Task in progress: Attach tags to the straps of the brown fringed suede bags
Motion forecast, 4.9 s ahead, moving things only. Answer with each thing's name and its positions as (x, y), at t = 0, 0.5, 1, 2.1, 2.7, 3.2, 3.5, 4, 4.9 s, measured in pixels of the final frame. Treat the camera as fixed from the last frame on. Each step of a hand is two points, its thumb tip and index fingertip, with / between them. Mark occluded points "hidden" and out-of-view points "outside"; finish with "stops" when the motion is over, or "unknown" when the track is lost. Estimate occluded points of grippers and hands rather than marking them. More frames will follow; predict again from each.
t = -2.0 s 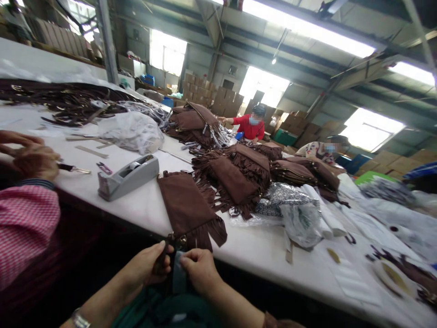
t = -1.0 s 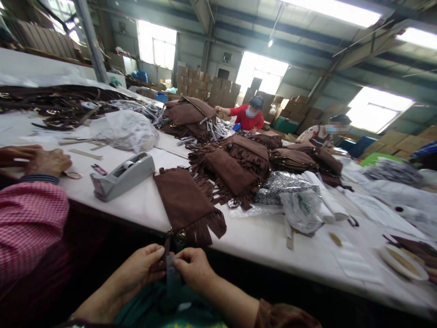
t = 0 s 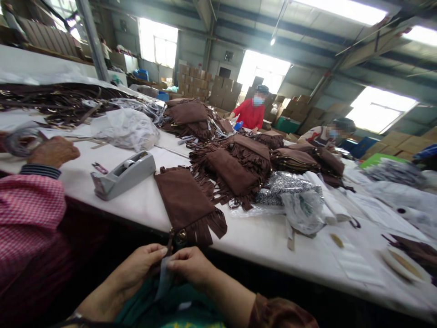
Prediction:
small translucent plastic sleeve: (164, 277) (167, 265) (168, 265) (178, 276) (178, 288) (178, 286) (177, 286) (177, 284) (178, 288)
left hand: (172, 250)/(168, 257) (172, 250)/(168, 256) (174, 251)/(169, 256) (179, 249)/(178, 254) (181, 249)/(180, 254) (181, 249)/(179, 256) (181, 249)/(180, 253) stops
right hand: (166, 265)/(165, 268) (169, 273)/(163, 276) (169, 278)/(168, 274) (178, 266)/(176, 269) (179, 273)/(177, 273) stops

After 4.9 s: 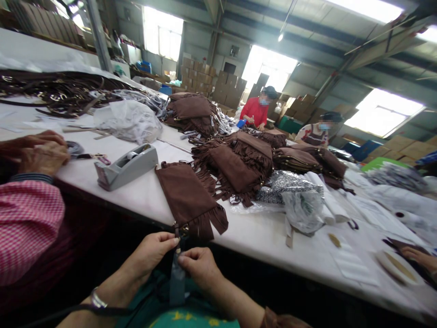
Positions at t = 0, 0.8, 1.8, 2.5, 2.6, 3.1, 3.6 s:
small translucent plastic sleeve: (178, 278) (179, 276) (178, 263) (170, 251) (167, 249) (164, 243) (167, 230)
left hand: (182, 240)/(181, 244) (182, 240)/(180, 245) (179, 238)/(178, 242) (171, 243)/(170, 250) (169, 242)/(167, 249) (171, 231)/(166, 240) (173, 231)/(170, 242)
right hand: (179, 260)/(177, 266) (176, 260)/(178, 263) (177, 241)/(178, 249) (174, 231)/(175, 245) (172, 236)/(174, 249) (168, 238)/(170, 246) (172, 231)/(171, 241)

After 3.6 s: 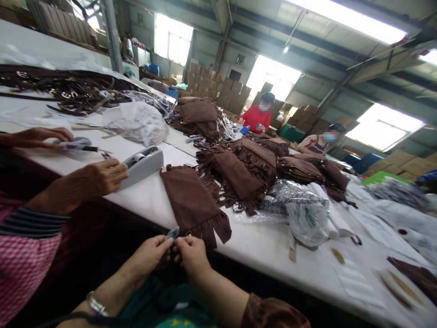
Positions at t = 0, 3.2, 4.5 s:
left hand: (179, 238)/(173, 248) (181, 236)/(172, 253) (160, 247)/(167, 250)
right hand: (177, 237)/(175, 247) (285, 254)/(289, 264) (170, 248)/(167, 257)

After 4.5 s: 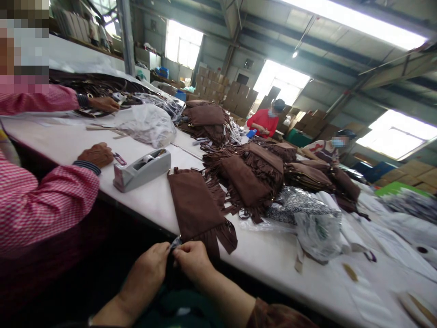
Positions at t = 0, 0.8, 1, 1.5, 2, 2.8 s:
left hand: (166, 251)/(172, 255) (175, 259)/(173, 265) (171, 255)/(165, 274) (168, 260)/(169, 270) (171, 256)/(163, 267) (168, 252)/(165, 257)
right hand: (175, 253)/(172, 263) (168, 253)/(171, 261) (168, 272)/(170, 280) (169, 250)/(166, 253) (177, 263)/(170, 259) (174, 258)/(170, 251)

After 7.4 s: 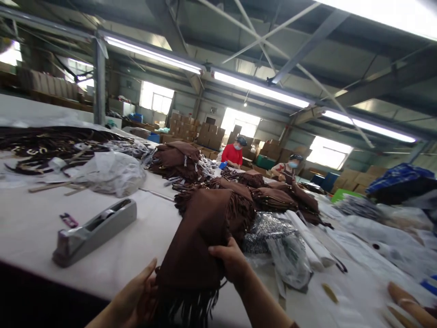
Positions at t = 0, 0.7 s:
left hand: (165, 260)/(168, 280) (173, 281)/(169, 282)
right hand: (210, 252)/(210, 227) (221, 244)/(224, 228)

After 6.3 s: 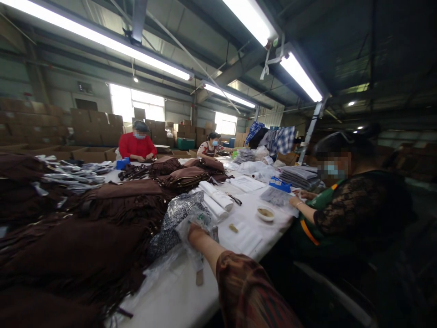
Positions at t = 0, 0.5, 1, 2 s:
small translucent plastic sleeve: hidden (191, 226) outside outside

